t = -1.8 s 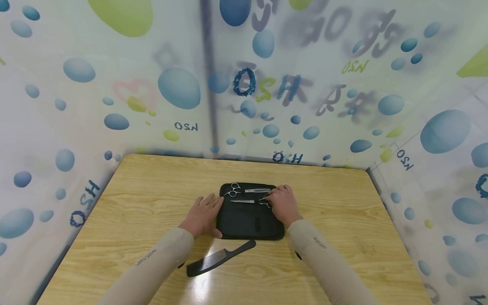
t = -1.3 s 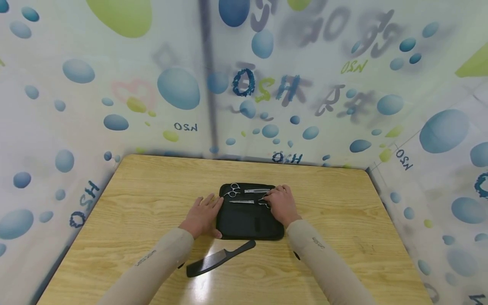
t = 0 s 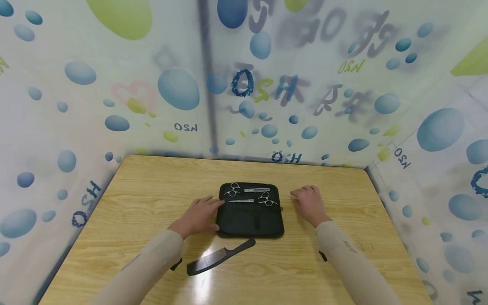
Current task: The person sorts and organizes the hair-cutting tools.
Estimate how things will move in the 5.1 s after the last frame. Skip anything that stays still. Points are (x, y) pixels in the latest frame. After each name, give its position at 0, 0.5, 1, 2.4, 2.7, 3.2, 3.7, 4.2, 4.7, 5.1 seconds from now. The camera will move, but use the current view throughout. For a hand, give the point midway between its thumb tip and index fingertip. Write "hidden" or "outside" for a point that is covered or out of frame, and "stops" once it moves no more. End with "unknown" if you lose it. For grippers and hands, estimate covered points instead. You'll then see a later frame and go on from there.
black comb: (220, 255) (220, 255) (220, 257) (217, 250) (217, 236) (217, 221) (219, 222) stops
left hand: (218, 215) (224, 240) (231, 254) (225, 253) (227, 239) (227, 221) (229, 222) (231, 223) (236, 222) (237, 225)
right hand: (288, 196) (295, 200) (295, 200) (294, 202) (292, 201) (282, 204) (277, 210) (276, 213) (275, 215) (274, 217)

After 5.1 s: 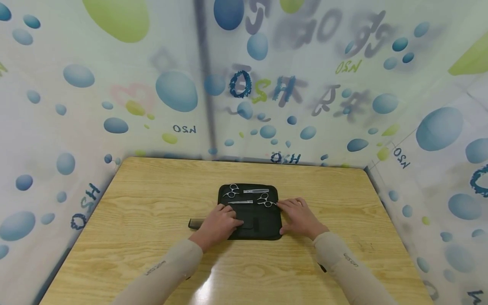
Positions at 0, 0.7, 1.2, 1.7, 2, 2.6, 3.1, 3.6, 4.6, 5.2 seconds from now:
black comb: (222, 225) (226, 224) (232, 225) (236, 224) (238, 224) (241, 225) (244, 225) stops
left hand: (236, 226) (238, 224) (215, 223) (222, 225) (223, 225) (227, 225) (231, 224) (222, 223) stops

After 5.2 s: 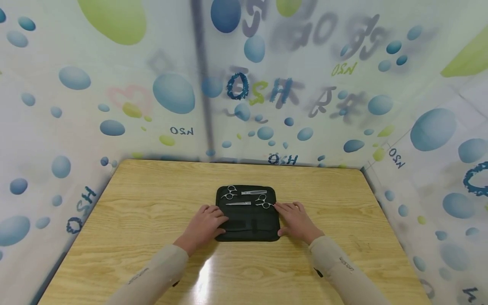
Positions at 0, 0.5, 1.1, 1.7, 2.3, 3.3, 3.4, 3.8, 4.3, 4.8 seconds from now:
left hand: (223, 225) (222, 226) (222, 226) (220, 226) (222, 226) (220, 225) (221, 225) (220, 225) (218, 224) (217, 217)

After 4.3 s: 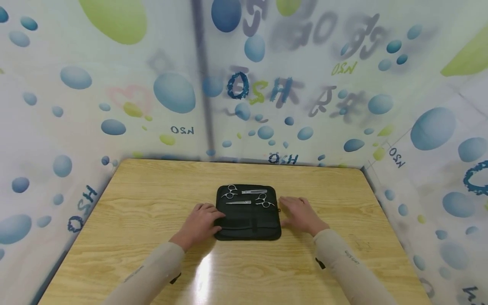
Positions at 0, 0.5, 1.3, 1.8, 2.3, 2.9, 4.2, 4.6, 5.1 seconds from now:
left hand: (219, 223) (217, 216) (211, 198) (213, 197) (216, 196) (216, 196) (214, 194) stops
right hand: (276, 212) (275, 208) (272, 198) (270, 198) (269, 197) (268, 197) (271, 190) stops

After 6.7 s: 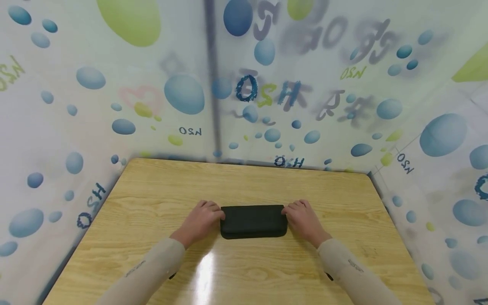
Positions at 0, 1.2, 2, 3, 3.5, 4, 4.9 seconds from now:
left hand: (218, 219) (240, 222) (240, 223) unknown
right hand: (281, 216) (281, 207) (283, 211) (284, 212) (286, 216) (287, 220) (286, 230)

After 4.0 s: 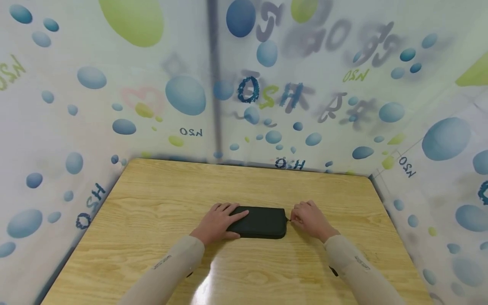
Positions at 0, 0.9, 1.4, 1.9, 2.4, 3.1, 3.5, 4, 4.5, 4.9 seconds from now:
right hand: (288, 222) (287, 232) (285, 238) (280, 242) (275, 244) (266, 244) (259, 243) (250, 242) stops

